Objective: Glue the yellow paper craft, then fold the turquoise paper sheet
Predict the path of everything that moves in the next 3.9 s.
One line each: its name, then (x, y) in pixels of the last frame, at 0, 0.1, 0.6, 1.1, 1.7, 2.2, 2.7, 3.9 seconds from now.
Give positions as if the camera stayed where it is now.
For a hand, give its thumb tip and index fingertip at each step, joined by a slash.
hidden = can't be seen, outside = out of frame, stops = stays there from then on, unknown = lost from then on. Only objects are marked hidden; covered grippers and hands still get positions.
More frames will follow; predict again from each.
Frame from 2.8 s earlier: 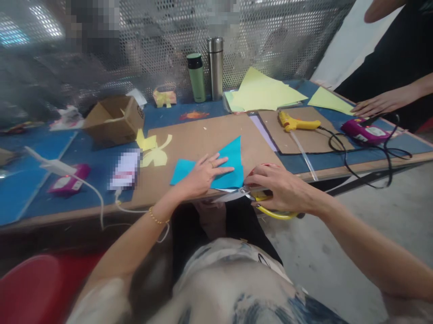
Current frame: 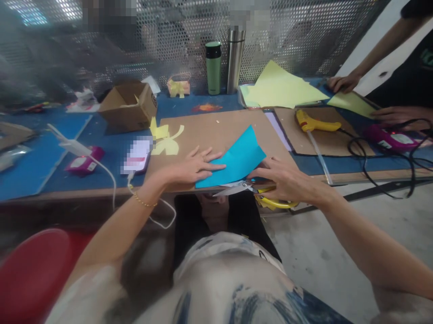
red and yellow scissors: (253, 189) (253, 188) (246, 189) (240, 189) (238, 189) (236, 190) (236, 203) hidden
right hand: (254, 188)/(246, 181) (253, 188)/(245, 181) (248, 189)/(240, 182) (241, 190)/(234, 182) (236, 190)/(231, 183) (234, 191)/(229, 183) (237, 204)/(230, 197) unknown

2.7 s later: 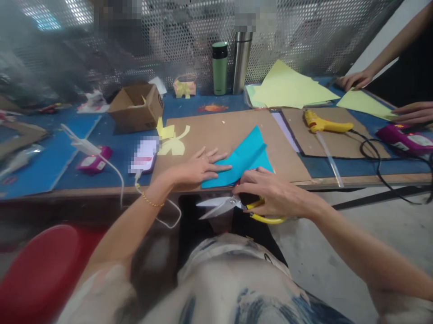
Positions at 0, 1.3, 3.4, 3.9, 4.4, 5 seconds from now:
turquoise paper sheet: (244, 161) (244, 163) (233, 131) (254, 94) (243, 104) (236, 139)
red and yellow scissors: (243, 205) hidden (205, 109) stops
narrow turquoise paper strip: hidden (199, 162) hidden hidden (186, 110) (181, 117)
left hand: (219, 176)/(231, 170) (226, 183)/(231, 175) (193, 126)/(196, 117) unknown

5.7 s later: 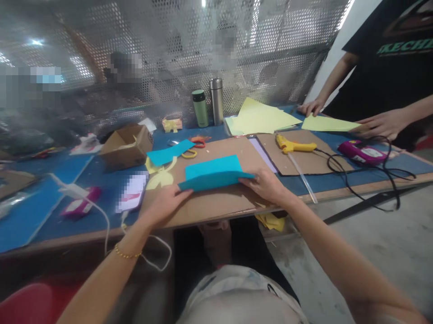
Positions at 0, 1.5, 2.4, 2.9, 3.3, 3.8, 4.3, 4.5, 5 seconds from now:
left hand: (192, 190)/(189, 199) (192, 174)/(187, 163) (188, 177)/(189, 178) (189, 178)/(191, 181) (190, 179)/(193, 181) (189, 179)/(191, 180) (199, 178)/(194, 175) (198, 178)/(199, 170) (204, 180)/(199, 170)
right hand: (239, 179)/(242, 187) (233, 167)/(233, 166) (235, 168)/(234, 168) (235, 168)/(234, 168) (235, 168)/(234, 168) (236, 168)/(235, 168) (235, 167)/(234, 166) (234, 167)/(233, 166) (215, 183)/(215, 182)

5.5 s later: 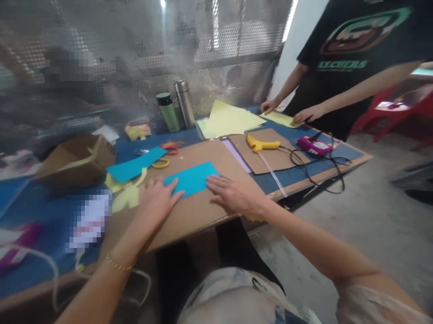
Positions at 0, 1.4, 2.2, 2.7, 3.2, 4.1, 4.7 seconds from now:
left hand: (179, 191)/(174, 181) (145, 224)/(152, 217) (189, 221)/(176, 203) (197, 213)/(187, 200) (205, 186)/(195, 192) (176, 195)/(167, 195) (181, 198)/(167, 178)
right hand: (208, 202)/(203, 189) (208, 202)/(198, 193) (216, 198)/(208, 192) (200, 206)/(198, 204) (223, 192)/(218, 195) (196, 177)/(197, 171) (194, 174)/(194, 171)

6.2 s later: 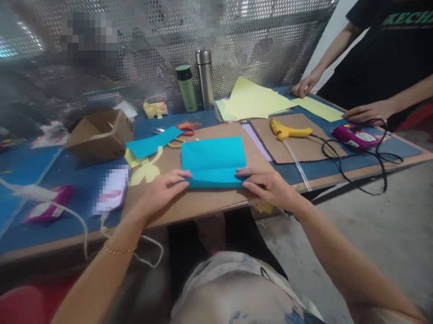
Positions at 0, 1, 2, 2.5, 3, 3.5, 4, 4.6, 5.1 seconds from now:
left hand: (190, 183)/(191, 188) (189, 176)/(190, 174) (190, 175)/(196, 172) (189, 176)/(198, 175) (189, 175)/(195, 171) (190, 175)/(192, 177) (189, 174)/(190, 177) (184, 178)/(181, 172) (182, 178)/(180, 173)
right hand: (243, 184)/(239, 192) (238, 169)/(242, 170) (246, 168)/(239, 172) (251, 168)/(240, 159) (218, 196)/(215, 182) (217, 206)/(217, 182) stops

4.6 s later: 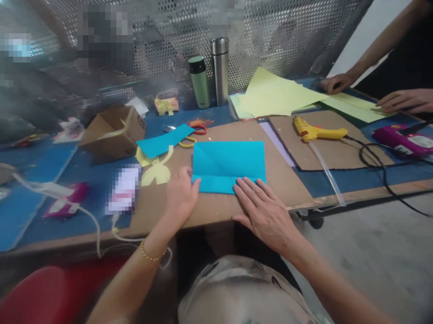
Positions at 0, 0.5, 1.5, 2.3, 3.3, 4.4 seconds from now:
left hand: (195, 180)/(192, 173) (193, 179)/(191, 174) (198, 176)/(201, 177) (199, 195)/(220, 185) (184, 203)/(194, 185) (213, 228)/(209, 190)
right hand: (231, 216)/(231, 188) (232, 215)/(233, 188) (231, 215)/(233, 187) (255, 216)/(248, 192) (224, 223)/(222, 191) (258, 211)/(257, 184)

